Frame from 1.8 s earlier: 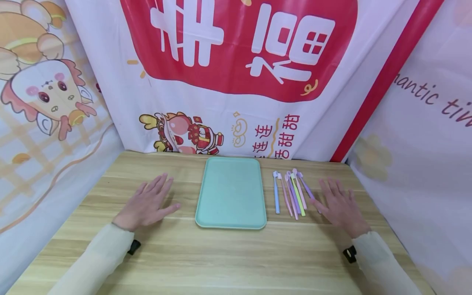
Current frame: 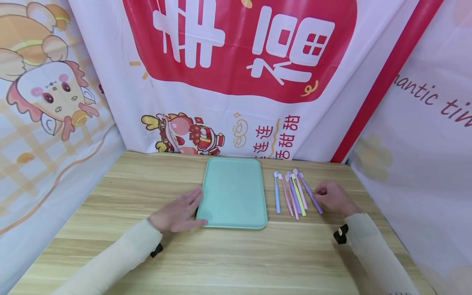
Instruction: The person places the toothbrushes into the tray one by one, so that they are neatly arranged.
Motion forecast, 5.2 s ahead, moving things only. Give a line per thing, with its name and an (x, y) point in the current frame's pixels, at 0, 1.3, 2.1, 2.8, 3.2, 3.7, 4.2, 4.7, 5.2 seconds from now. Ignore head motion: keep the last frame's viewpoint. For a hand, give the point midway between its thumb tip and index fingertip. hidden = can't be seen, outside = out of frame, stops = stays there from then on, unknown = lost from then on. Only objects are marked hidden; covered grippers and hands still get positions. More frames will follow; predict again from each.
purple toothbrush: (310, 193) (310, 193) (312, 194) (311, 193) (311, 190) (307, 186) (298, 184) (288, 183) (278, 183)
right hand: (309, 195) (309, 197) (309, 199) (309, 199) (308, 196) (304, 192) (297, 190) (287, 189) (276, 190)

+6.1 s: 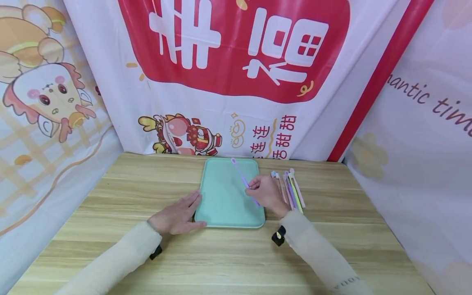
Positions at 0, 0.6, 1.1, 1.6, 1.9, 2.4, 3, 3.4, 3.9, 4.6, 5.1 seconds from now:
purple toothbrush: (245, 182) (228, 180) (221, 178) (213, 184) (211, 185) (209, 188) stops
right hand: (244, 189) (226, 188) (218, 185) (209, 191) stops

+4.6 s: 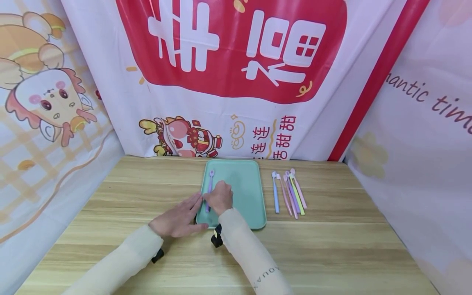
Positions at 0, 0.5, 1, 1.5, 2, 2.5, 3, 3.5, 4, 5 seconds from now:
right hand: (205, 196) (208, 195) (223, 188) (252, 182) (280, 185) (294, 187) (297, 187) (297, 189) stops

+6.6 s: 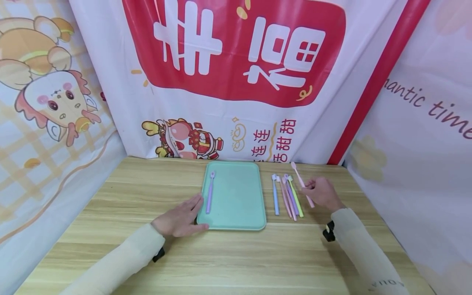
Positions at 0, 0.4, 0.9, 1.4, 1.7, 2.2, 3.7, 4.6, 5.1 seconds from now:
light pink toothbrush: (303, 185) (299, 184) (289, 183) (276, 183) (266, 183) (253, 185) (225, 187) (220, 190) (218, 190)
right hand: (300, 190) (296, 189) (287, 188) (273, 187) (264, 187) (251, 188) (221, 191) (214, 193) (213, 194)

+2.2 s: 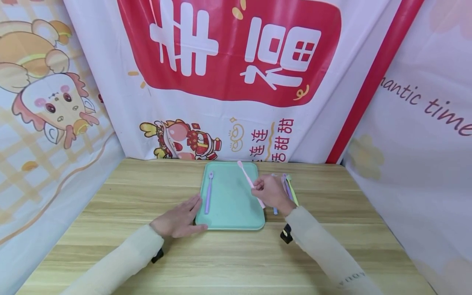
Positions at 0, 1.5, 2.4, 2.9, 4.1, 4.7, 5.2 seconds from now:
light pink toothbrush: (251, 184) (223, 187) (218, 190) stops
right hand: (250, 188) (219, 191) (213, 194) stops

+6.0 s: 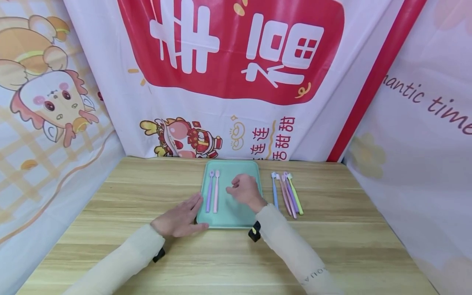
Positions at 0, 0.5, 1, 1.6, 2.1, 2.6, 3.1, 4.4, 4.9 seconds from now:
right hand: (226, 186) (249, 184) (270, 185) (287, 188) (292, 193) (291, 194) (292, 194) (295, 193) (293, 191)

